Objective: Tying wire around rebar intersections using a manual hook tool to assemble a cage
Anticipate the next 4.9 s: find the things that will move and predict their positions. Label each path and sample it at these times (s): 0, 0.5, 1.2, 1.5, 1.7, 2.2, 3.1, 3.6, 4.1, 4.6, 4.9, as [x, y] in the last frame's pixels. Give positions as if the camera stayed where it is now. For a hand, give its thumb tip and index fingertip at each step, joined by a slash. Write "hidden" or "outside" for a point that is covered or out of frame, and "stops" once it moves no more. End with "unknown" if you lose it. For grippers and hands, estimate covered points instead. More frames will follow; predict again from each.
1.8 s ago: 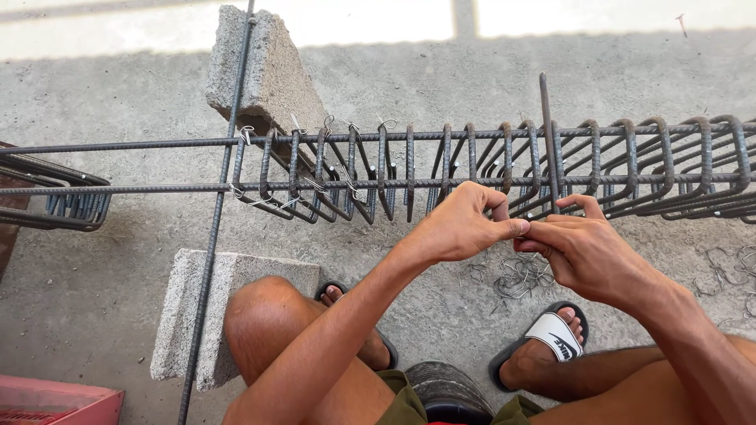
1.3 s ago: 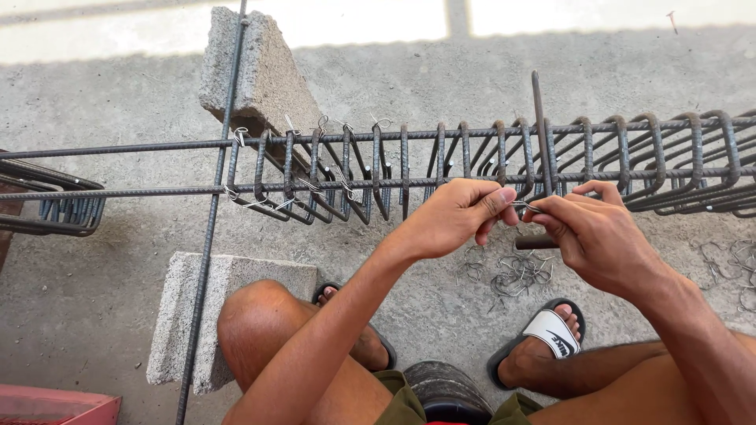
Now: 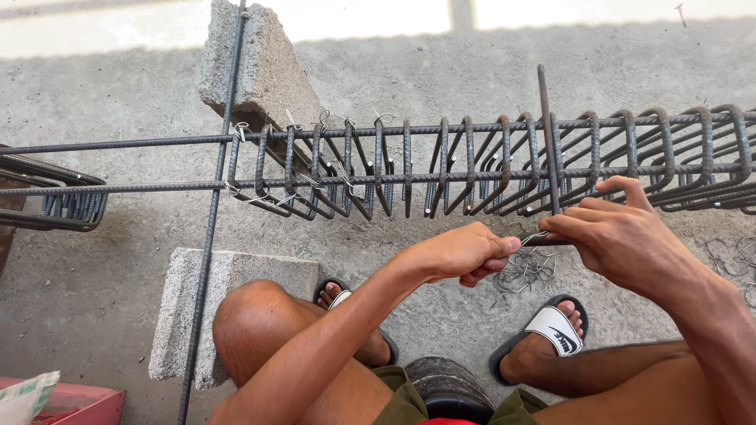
thin metal tie wire: [528, 238] [523, 230] [516, 218] [513, 213] [501, 187] [523, 176] [529, 181] [519, 172] [516, 171] [524, 167] [533, 169]
left hand: [520, 241]/[482, 261] [519, 215]/[488, 262] [505, 212]/[499, 222] [513, 202]/[484, 236] [519, 194]/[507, 203] [535, 178]/[542, 180] [535, 178]/[530, 183] [522, 146]/[525, 158] [516, 146]/[522, 160] [513, 146]/[526, 151] [526, 157]/[536, 160]
right hand: [570, 242]/[550, 233] [524, 241]/[522, 255] [519, 223]/[531, 247] [526, 229]/[522, 234] [523, 215]/[522, 230] [539, 216]/[525, 215] [534, 195]/[545, 247] [535, 203]/[520, 223] [541, 211]/[520, 208] [546, 192]/[546, 186] [570, 175]/[560, 188]

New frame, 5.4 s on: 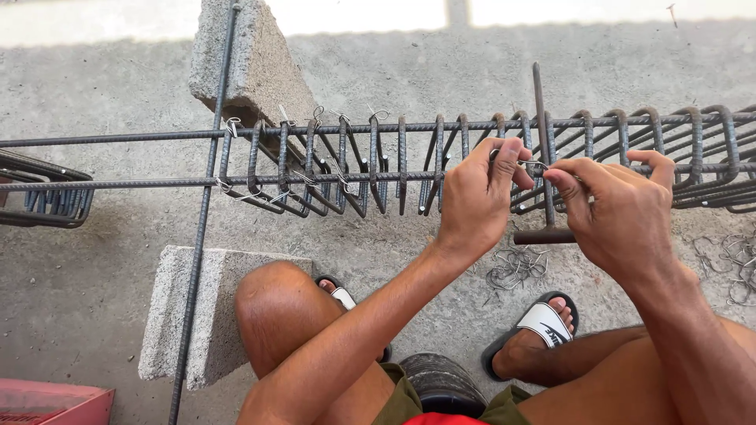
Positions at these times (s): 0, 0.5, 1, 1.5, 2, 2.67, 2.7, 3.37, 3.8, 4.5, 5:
thin metal tie wire: [528, 164] [529, 156] [523, 169] [514, 168] [511, 165] [521, 161] [523, 163] [522, 157] [506, 152] [493, 160] [507, 160]
left hand: [517, 146]/[527, 158] [523, 142]/[533, 146] [527, 143]/[529, 175] [513, 135]/[527, 182] [517, 135]/[524, 178] [523, 135]/[529, 173] [522, 134]/[530, 172] [517, 135]/[529, 162] [499, 119]/[515, 154] [489, 117]/[506, 170] [505, 128]/[517, 172]
right hand: [550, 174]/[555, 178] [540, 182]/[544, 189] [532, 204]/[525, 198] [534, 204]/[526, 198] [529, 194]/[519, 199] [539, 173]/[531, 192] [543, 172]/[532, 190] [533, 165]/[538, 196] [538, 185]/[527, 185] [533, 204]/[516, 208] [524, 180]/[535, 209]

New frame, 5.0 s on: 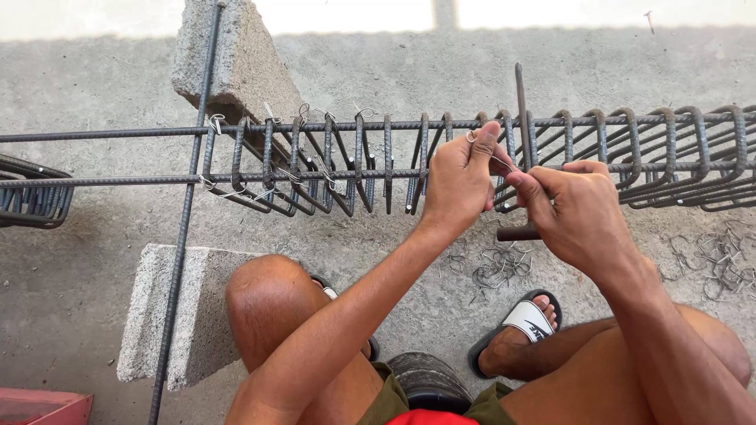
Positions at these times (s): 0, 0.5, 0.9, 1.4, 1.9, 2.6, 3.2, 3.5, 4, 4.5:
thin metal tie wire: [496, 159] [508, 156] [502, 159] [487, 170] [411, 204] [385, 180] [386, 183] stops
left hand: [494, 128]/[506, 170] [513, 125]/[514, 170] [487, 116]/[503, 156] [491, 163]/[488, 162] [318, 53]/[322, 81] [355, 151]/[358, 156] [352, 162]/[355, 161] [358, 147]/[360, 147] [362, 150]/[365, 147] [354, 149]/[360, 151]
right hand: [513, 179]/[523, 208] [516, 176]/[524, 207] [530, 188]/[516, 203] [510, 193]/[503, 210] [445, 226]/[431, 237] [396, 200]/[385, 195] [389, 200]/[385, 193] [390, 202]/[380, 202] stops

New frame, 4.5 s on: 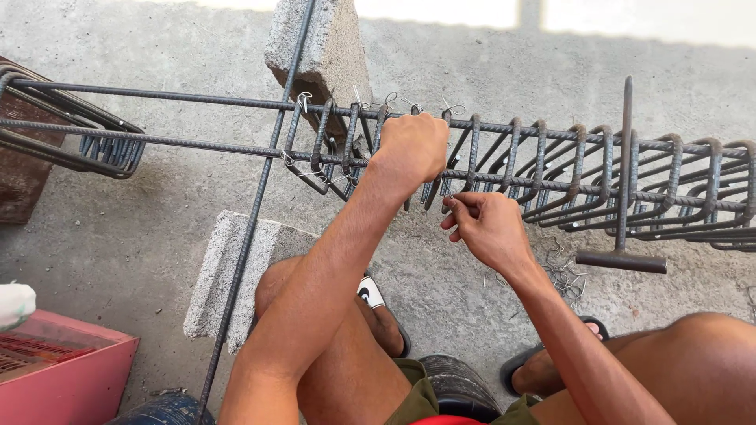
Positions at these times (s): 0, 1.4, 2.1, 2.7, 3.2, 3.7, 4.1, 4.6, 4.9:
T-handled steel hook tool: [625, 176] [625, 176] [625, 176] [625, 176] [630, 182] [631, 167] [525, 280] [466, 278] [460, 277]
thin metal tie wire: [446, 190] [457, 184] [452, 186] [452, 170] hidden hidden hidden hidden hidden
left hand: [423, 148]/[426, 150] [435, 177]/[442, 172] [454, 187]/[423, 177] [454, 163]/[428, 162] [454, 166]/[427, 162] [455, 172]/[432, 159] [447, 174]/[433, 162] [437, 169]/[432, 164] [438, 169]/[435, 162]
right hand: [454, 210]/[442, 206] [461, 200]/[456, 222] [555, 177]/[540, 194] [604, 222]/[649, 183] [613, 223]/[645, 182] [628, 214]/[654, 171] [562, 344]/[536, 297] [500, 339]/[478, 305] [501, 340]/[473, 301]

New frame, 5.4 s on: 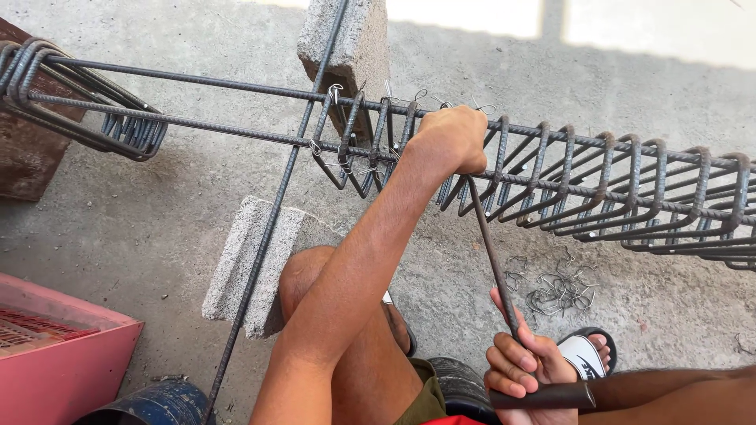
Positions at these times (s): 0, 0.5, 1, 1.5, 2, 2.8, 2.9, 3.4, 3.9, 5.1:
T-handled steel hook tool: [495, 266] [492, 262] [489, 261] [486, 261] [468, 262] [451, 263] [455, 264] [512, 267] [544, 251] [517, 274]
left hand: [466, 165]/[459, 158] [469, 168]/[460, 157] [472, 171]/[461, 159] [472, 173]/[460, 159] [478, 174]/[460, 157] [481, 177]/[459, 155] [482, 178]/[459, 157] [485, 174]/[462, 162] [478, 164]/[462, 163] [471, 162]/[457, 162]
right hand: [525, 332]/[495, 292] [515, 331]/[490, 288] [509, 328]/[483, 286] [502, 327]/[480, 286] [475, 323]/[462, 286] [450, 325]/[446, 284] [453, 329]/[457, 291] [526, 357]/[522, 282] [569, 334]/[575, 257] [562, 344]/[512, 297]

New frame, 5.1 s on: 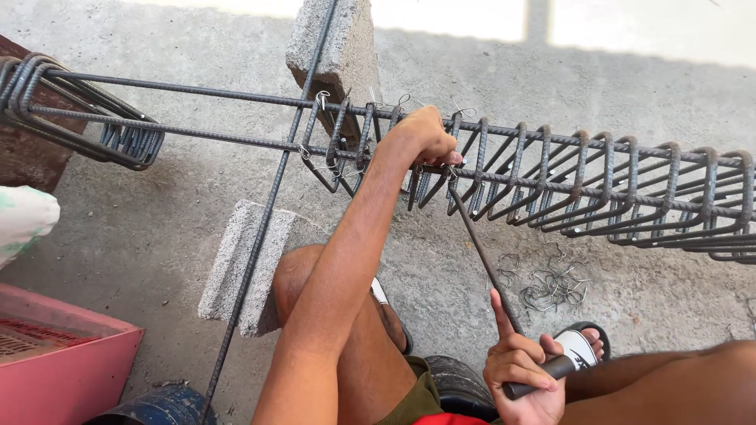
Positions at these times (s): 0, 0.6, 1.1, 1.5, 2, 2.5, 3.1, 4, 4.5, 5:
T-handled steel hook tool: [488, 264] [501, 253] [497, 261] [494, 260] [527, 260] [558, 259] [546, 264] [466, 277] [454, 220] [440, 195]
left hand: [456, 162]/[442, 162] [449, 153]/[436, 163] [453, 154]/[441, 164] [451, 153]/[440, 162] [438, 159]/[441, 156] [457, 202]/[443, 165] [462, 179]/[456, 156] [487, 152]/[452, 144] [447, 106]/[432, 109] [444, 103]/[429, 107]
right hand: [545, 335]/[497, 291] [569, 311]/[514, 282] [560, 325]/[508, 290] [557, 326]/[507, 289] [616, 299]/[547, 283] [642, 312]/[582, 281] [627, 336]/[571, 299] [471, 339]/[450, 323] [442, 267]/[429, 263] [433, 248]/[425, 241]

